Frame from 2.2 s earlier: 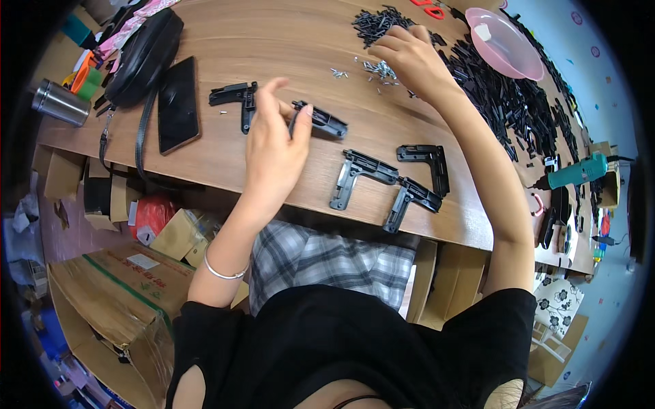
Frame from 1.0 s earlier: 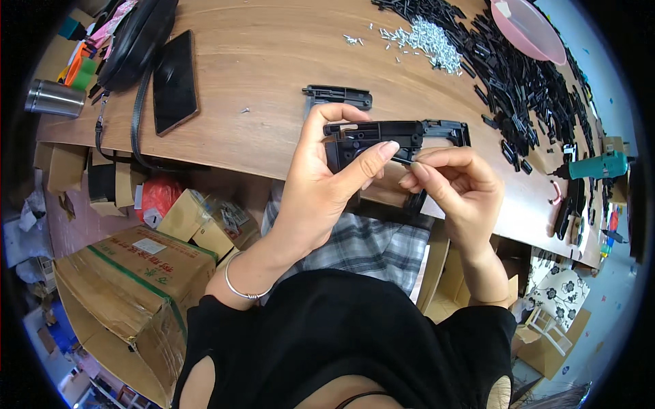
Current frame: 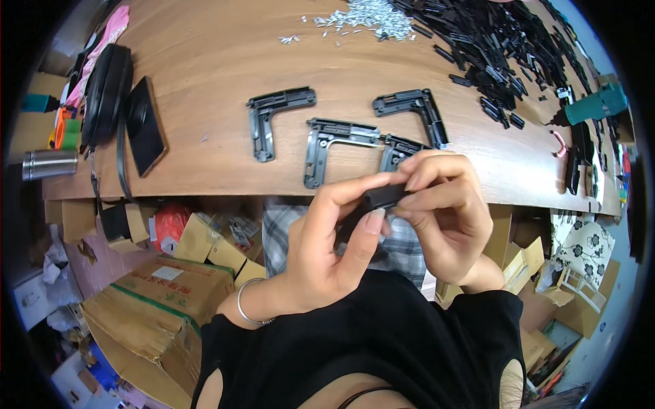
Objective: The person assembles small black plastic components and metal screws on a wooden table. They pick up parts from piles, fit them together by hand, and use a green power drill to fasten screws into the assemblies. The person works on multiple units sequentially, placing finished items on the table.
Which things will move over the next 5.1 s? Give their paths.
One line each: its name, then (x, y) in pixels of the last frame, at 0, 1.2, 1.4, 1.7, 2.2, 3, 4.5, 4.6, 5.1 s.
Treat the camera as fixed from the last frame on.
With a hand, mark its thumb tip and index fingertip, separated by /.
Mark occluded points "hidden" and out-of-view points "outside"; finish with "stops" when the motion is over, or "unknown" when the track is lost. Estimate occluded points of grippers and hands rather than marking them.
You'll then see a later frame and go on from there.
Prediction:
black L-shaped plastic housing: (377, 199) (492, 155) (489, 151) (473, 156) (469, 154) (477, 156) (479, 150) stops
black L-shaped plastic housing: (418, 105) (418, 105) (418, 105) (418, 105) (418, 105) (418, 105) (418, 105) (418, 105) (412, 93)
small black plastic slider: hidden (516, 118) (521, 129) (483, 142) (475, 137) hidden hidden hidden hidden
small black plastic slider: hidden hidden hidden hidden hidden hidden (456, 80) (455, 78) (429, 95)
left hand: (377, 219)/(376, 174) (480, 148)/(480, 138) (479, 153)/(476, 122) (460, 199)/(472, 135) (463, 192)/(473, 125) (391, 212)/(400, 131) (346, 180)/(332, 125) (335, 203)/(325, 118) (343, 214)/(332, 128)
right hand: (396, 209)/(408, 200) (520, 125)/(523, 102) (521, 140)/(524, 121) (494, 154)/(494, 142) (484, 149)/(482, 135) (478, 143)/(477, 131) (470, 84)/(466, 72) (465, 83)/(462, 71) (441, 103)/(442, 95)

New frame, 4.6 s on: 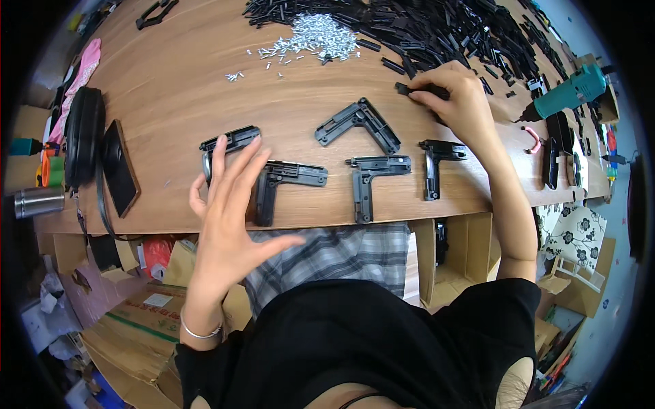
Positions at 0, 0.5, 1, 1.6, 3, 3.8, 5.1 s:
black L-shaped plastic housing: (359, 117) (352, 117) (351, 104) (352, 103) (349, 99) (350, 97) (358, 87)
small black plastic slider: (407, 89) (375, 114) (366, 107) hidden (351, 84) (348, 89) (393, 84)
left hand: (290, 233)/(267, 156) (299, 243)/(277, 163) (369, 162)/(333, 112) (368, 156)/(336, 114) (346, 136)/(327, 109) (345, 135)/(336, 111) (347, 109)/(332, 79)
right hand: (419, 93)/(414, 80) (388, 121)/(388, 112) (377, 110)/(376, 98) (381, 135)/(371, 93) (379, 95)/(368, 81) (350, 95)/(341, 78) (402, 76)/(401, 66)

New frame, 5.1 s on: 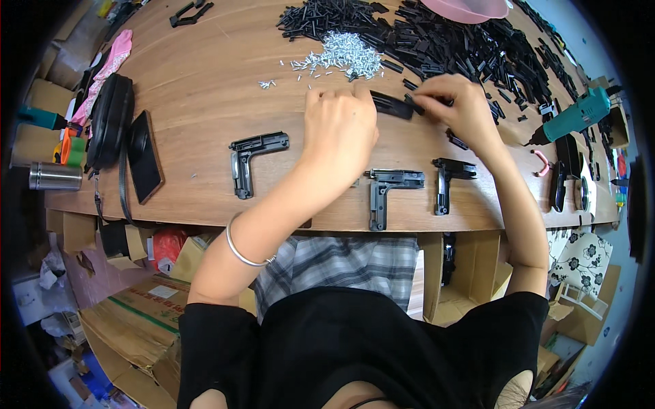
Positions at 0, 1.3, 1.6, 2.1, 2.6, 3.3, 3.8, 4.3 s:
black L-shaped plastic housing: (383, 104) (245, 190) (286, 198) (324, 220) (362, 260) (370, 120) (371, 119) (369, 113)
small black plastic slider: (414, 104) hidden hidden hidden hidden (414, 100) (380, 117) (371, 110)
thin black plastic pin: hidden (328, 86) (366, 159) (339, 221) (377, 247) hidden hidden hidden
left hand: (371, 124)/(359, 95) (262, 201)/(262, 159) (298, 212)/(297, 167) (344, 239)/(344, 197) (376, 266)/(358, 217) (363, 107)/(359, 100) (368, 126)/(358, 98) (371, 120)/(362, 93)
right hand: (423, 97)/(423, 88) (334, 80)/(316, 69) (370, 163)/(351, 136) (376, 234)/(354, 213) (383, 256)/(375, 237) (422, 107)/(424, 98) (395, 127)/(392, 116) (381, 115)/(375, 103)

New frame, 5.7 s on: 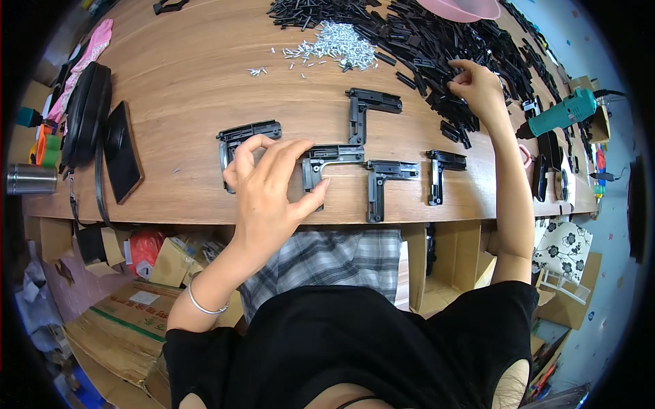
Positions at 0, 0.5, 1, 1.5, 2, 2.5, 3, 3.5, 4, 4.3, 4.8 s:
black L-shaped plastic housing: (241, 137) (241, 137) (241, 137) (241, 137) (255, 144) (258, 144) (259, 142) (251, 141) stops
small black plastic slider: hidden hidden hidden hidden hidden hidden (378, 1) (259, 133) (259, 134) hidden hidden
left hand: (319, 185)/(306, 146) (320, 182)/(298, 124) (319, 184)/(299, 132) (249, 158)/(233, 128) (261, 153)/(245, 126) (265, 152)/(247, 124) (269, 150)/(248, 121) (269, 150)/(234, 109) (270, 146)/(237, 113) (257, 126)/(222, 102) (272, 65)/(265, 58)
right hand: (450, 80)/(452, 65) (357, 159)/(353, 148) (338, 160)/(334, 150) (455, 70)/(461, 59) (421, 43)/(414, 35) (401, 17)/(390, 10) (380, 1)/outside (282, 136)/(273, 126) (272, 134)/(265, 123) (386, 90)/(387, 49) (529, 89)/(549, 88)

